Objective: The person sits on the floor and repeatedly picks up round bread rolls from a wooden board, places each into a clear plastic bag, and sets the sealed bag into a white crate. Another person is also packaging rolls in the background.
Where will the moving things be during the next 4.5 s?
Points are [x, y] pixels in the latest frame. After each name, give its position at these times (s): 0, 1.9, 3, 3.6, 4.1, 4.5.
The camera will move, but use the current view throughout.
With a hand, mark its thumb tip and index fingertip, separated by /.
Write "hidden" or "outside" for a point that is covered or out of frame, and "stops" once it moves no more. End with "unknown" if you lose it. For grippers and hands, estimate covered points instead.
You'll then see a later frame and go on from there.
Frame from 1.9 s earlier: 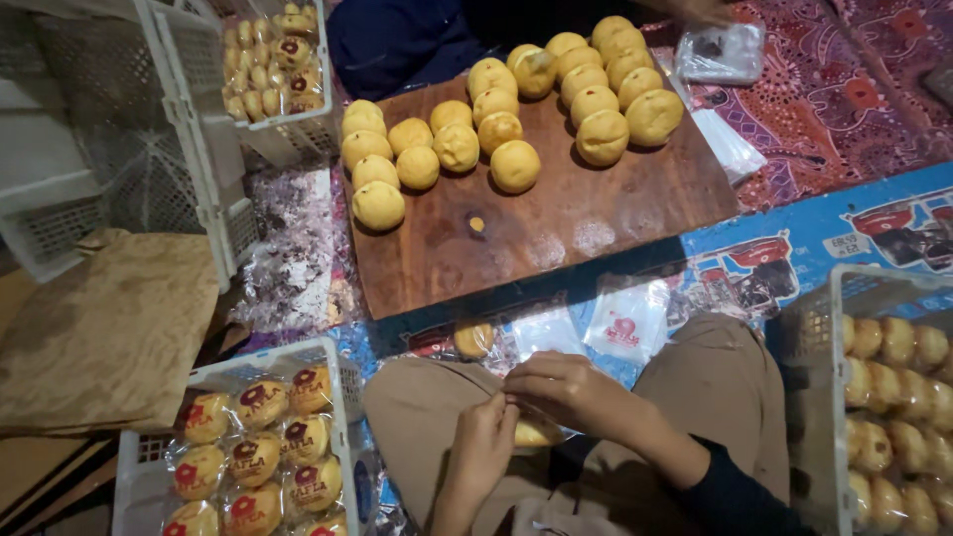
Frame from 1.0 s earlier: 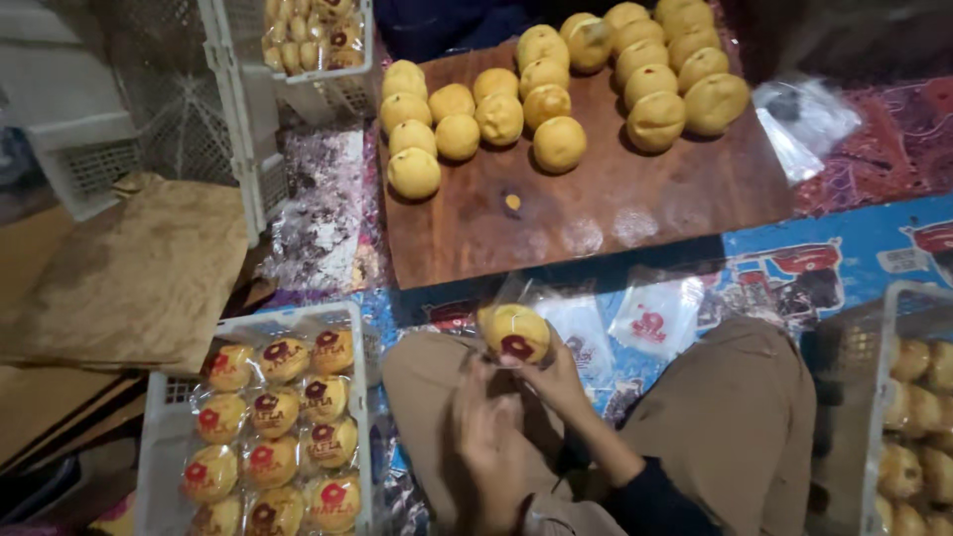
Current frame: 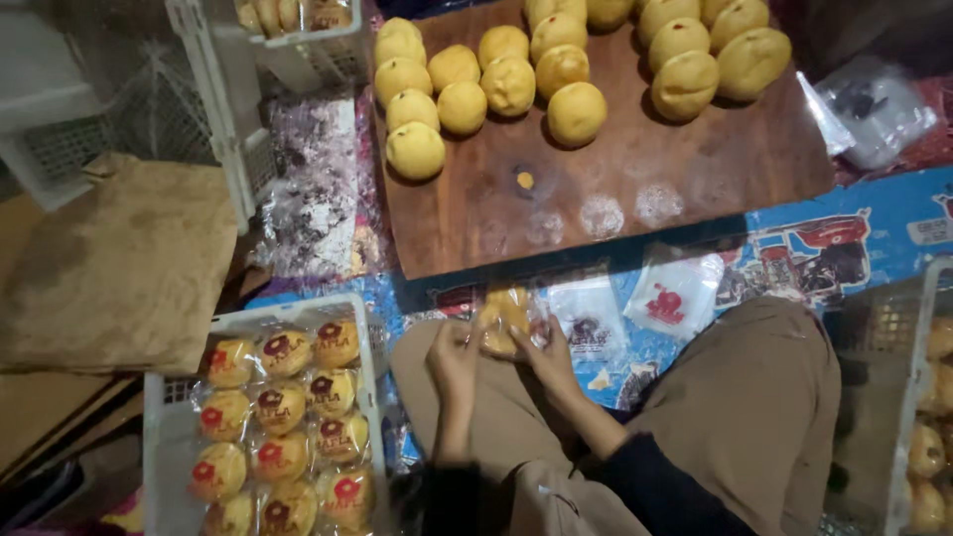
round yellow bread roll: [685, 85] [685, 85] [685, 85] [653, 232] [599, 297] [574, 315]
clear plastic bag with red logo: [670, 296] [684, 270] [543, 230] [500, 243] [516, 261] [563, 298]
left hand: [476, 326]/[463, 333] [511, 384]/[482, 345] [521, 213]/[527, 207] [456, 247]/[471, 225] [499, 277]/[492, 249] [556, 322]/[492, 245]
right hand: [520, 328]/[529, 328] [672, 292]/[679, 290] [613, 224]/[594, 223] [685, 229]/[675, 212] [605, 339]/[632, 276] [565, 355]/[599, 289]

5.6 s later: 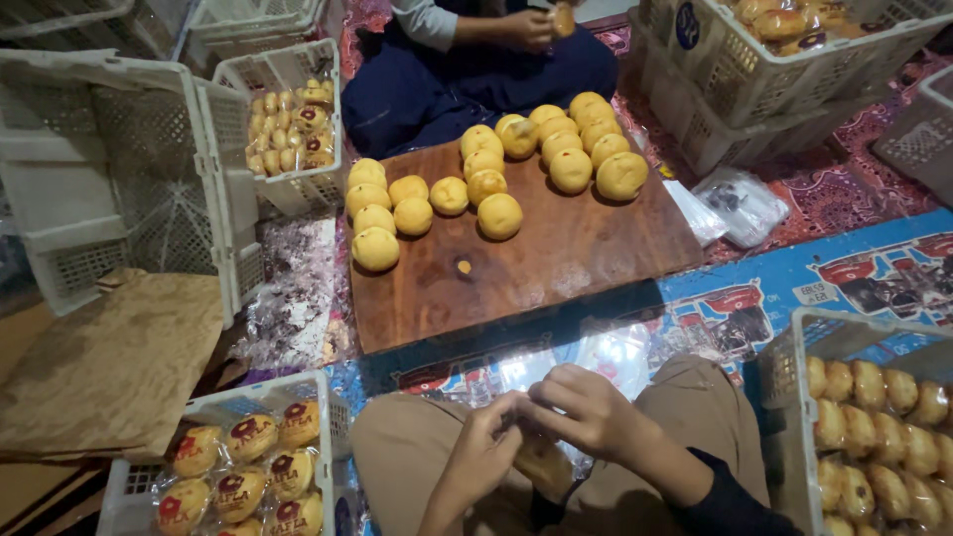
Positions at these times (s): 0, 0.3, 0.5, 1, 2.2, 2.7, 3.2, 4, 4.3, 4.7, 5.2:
round yellow bread roll: [542, 460] [531, 448] [527, 450] [458, 374] [464, 380] [455, 381] stops
clear plastic bag with red logo: [539, 453] [530, 442] [525, 444] [452, 367] [462, 379] stops
round yellow bread roll: [570, 170] [570, 170] [570, 170] [570, 170] [570, 170] [570, 170] [562, 176] [484, 331] [444, 320] [395, 374] [538, 442]
clear plastic bag with red logo: [610, 362] [610, 362] [610, 362] [610, 362] [611, 362] [622, 374] [433, 301] [459, 319] [417, 324] [381, 389] [543, 438]
left hand: [520, 425]/[537, 408] [511, 420]/[515, 410] [507, 423]/[512, 417] [451, 398]/[435, 369] [450, 375]/[438, 383] [629, 367]/[626, 361] [421, 284]/[430, 276] [442, 324]/[458, 294] [427, 343]/[432, 296] [383, 414]/[377, 342] [537, 415]/[529, 401]
right hand: [545, 421]/[521, 398] [531, 420]/[516, 400] [529, 425]/[523, 406] [563, 407]/[572, 361] [605, 360]/[615, 343] [631, 385]/[624, 371] [547, 192]/[556, 154] [495, 364]/[507, 312] [459, 359]/[476, 306] [429, 420]/[433, 355] [530, 385]/[533, 374]

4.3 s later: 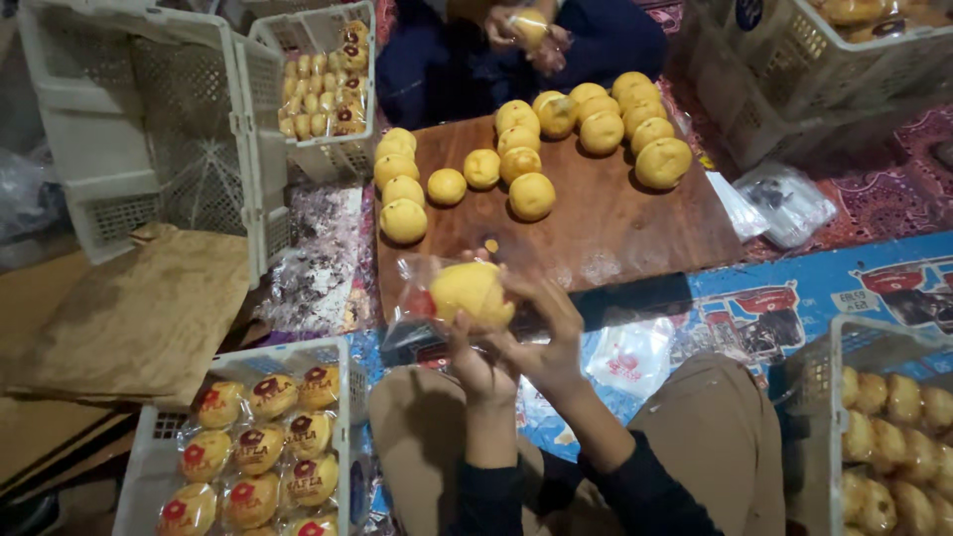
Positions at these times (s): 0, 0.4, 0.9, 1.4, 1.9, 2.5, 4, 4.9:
round yellow bread roll: [471, 296] [418, 349] [558, 426] [577, 425] [570, 446] [562, 451] [470, 363] [470, 356]
clear plastic bag with red logo: [444, 298] [404, 362] [564, 422] [582, 419] [574, 435] [564, 447] [472, 360] [470, 354]
clear plastic bag with red logo: [628, 357] [628, 357] [628, 357] [628, 357] [628, 357] [628, 357] [628, 357] [610, 347]
left hand: [453, 317]/[461, 271] [406, 382]/[405, 312] [557, 399]/[550, 385] [555, 381]/[564, 379] [548, 390]/[563, 379] [551, 418]/[555, 423] [445, 361]/[437, 373] [592, 324]/[575, 289]
right hand: [484, 336]/[506, 284] [451, 394]/[460, 330] [554, 369]/[557, 358] [587, 378]/[586, 362] [572, 385]/[581, 371] [564, 418]/[563, 397] [615, 357]/[628, 346] [615, 363]/[614, 352]

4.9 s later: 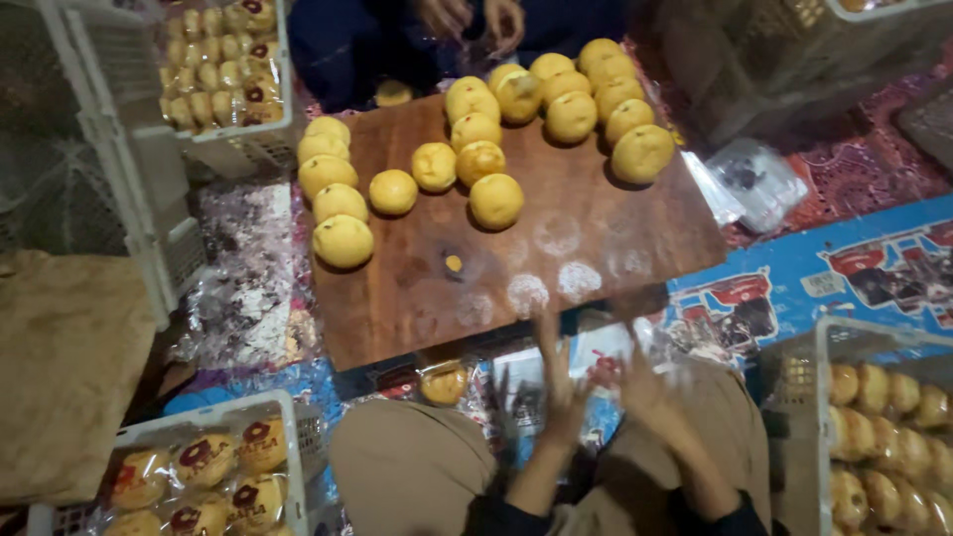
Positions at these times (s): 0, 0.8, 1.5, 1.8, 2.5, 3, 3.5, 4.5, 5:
round yellow bread roll: [496, 201] [529, 296] [485, 440] [478, 453] [449, 455] [440, 435] outside [481, 459] [449, 491]
clear plastic bag with red logo: [599, 365] [409, 350] [417, 386] [426, 387] [422, 429] [421, 417] [512, 509] [481, 453] [450, 482]
left hand: [589, 369]/[562, 318] [370, 356]/[378, 340] [390, 394]/[394, 362] [402, 402]/[407, 368] [411, 441]/[401, 353] [392, 396]/[432, 351] [490, 434]/[501, 427] [437, 488]/[412, 455] [406, 449]/[402, 448]
right hand: [602, 377]/[600, 363] [535, 290]/[533, 262] [489, 443]/[509, 378] [479, 455]/[505, 397] [455, 469]/[478, 396] [466, 472]/[447, 475] [495, 459]/[499, 440] [472, 457]/[474, 410] [480, 416]/[473, 421]

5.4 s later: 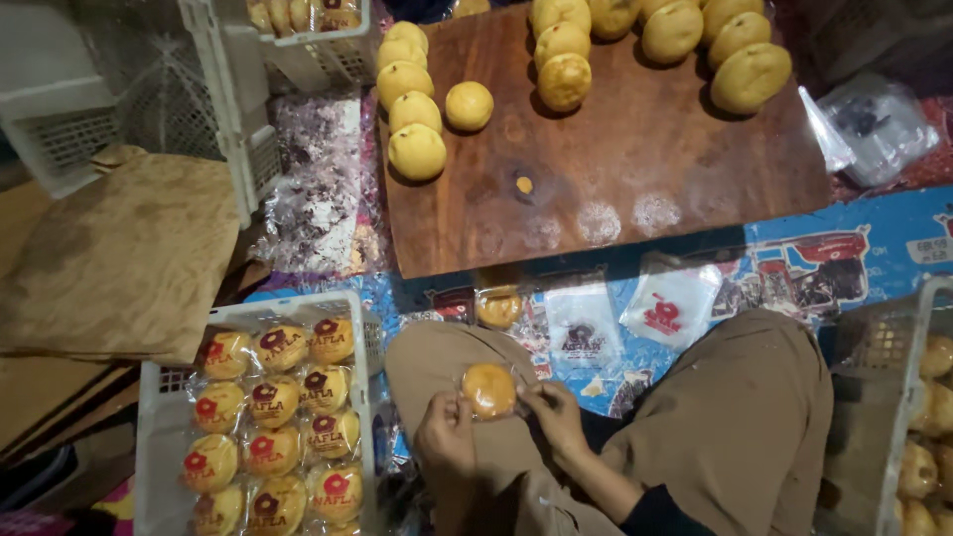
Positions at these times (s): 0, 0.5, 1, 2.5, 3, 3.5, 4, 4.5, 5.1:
round yellow bread roll: [488, 390] [509, 291] [506, 310] outside outside hidden hidden hidden hidden
clear plastic bag with red logo: [488, 390] [509, 291] [506, 310] outside outside hidden hidden hidden hidden
round yellow bread roll: [564, 80] [564, 80] [564, 80] [564, 80] [564, 80] [564, 80] [554, 83] [555, 240] [501, 338]
clear plastic bag with red logo: [670, 305] [670, 305] [670, 305] [670, 305] [670, 305] [672, 307] [430, 239] [449, 245] [499, 331]
left hand: [463, 395]/[458, 400] [501, 277]/[481, 283] [519, 284]/[487, 280] [497, 365]/[475, 333] [486, 395]/[462, 360] [696, 314]/[687, 315] [400, 227]/[405, 220] [401, 249]/[414, 220] [435, 312]/[428, 280]
right hand: [518, 390]/[526, 402] [517, 271]/[528, 275] [518, 298]/[524, 298] [865, 533]/[878, 534] [687, 273]/[695, 255] [703, 345]/[686, 327] [533, 105]/[547, 62] [569, 234]/[569, 204] [491, 340]/[481, 323]

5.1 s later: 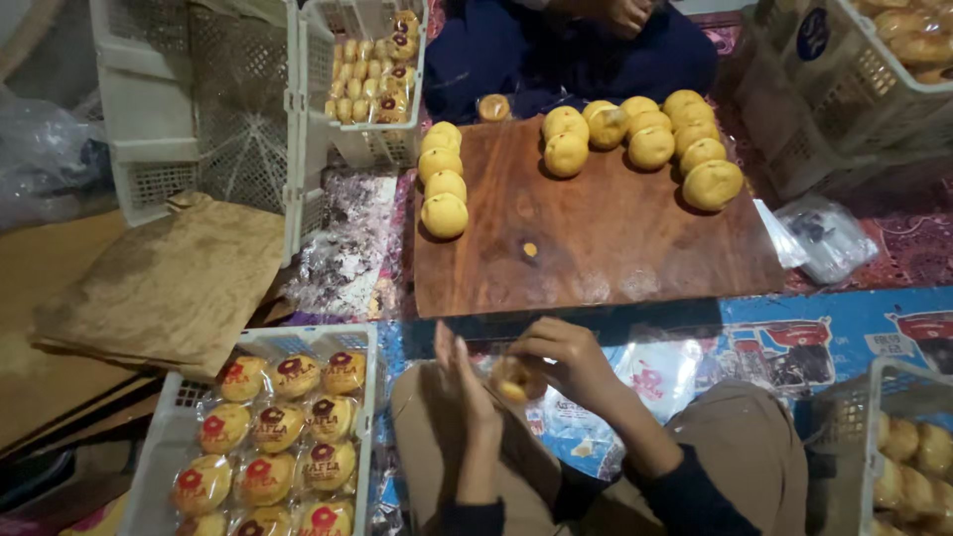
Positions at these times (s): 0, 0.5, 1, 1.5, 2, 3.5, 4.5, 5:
round yellow bread roll: [518, 378] [552, 439] [494, 414] [537, 464] [542, 471] [461, 373] [520, 339] hidden
clear plastic bag with red logo: [515, 374] [549, 431] [496, 406] [540, 461] [548, 470] [463, 371] [520, 337] hidden
clear plastic bag with red logo: [657, 377] [657, 377] [657, 377] [657, 377] [657, 377] [657, 377] [672, 353] [554, 280]
left hand: [464, 344]/[458, 318] [526, 399]/[548, 393] [479, 372]/[501, 369] [521, 420]/[512, 432] [533, 427]/[525, 438] [440, 396]/[436, 395] [619, 369]/[602, 336] [528, 272]/[532, 270]
right hand: [516, 364]/[508, 347] [556, 394]/[537, 378] [701, 321]/[707, 300] [542, 418]/[522, 389] [551, 423]/[545, 394] [506, 387]/[508, 387] [677, 360]/[680, 361] [574, 343]/[552, 306]

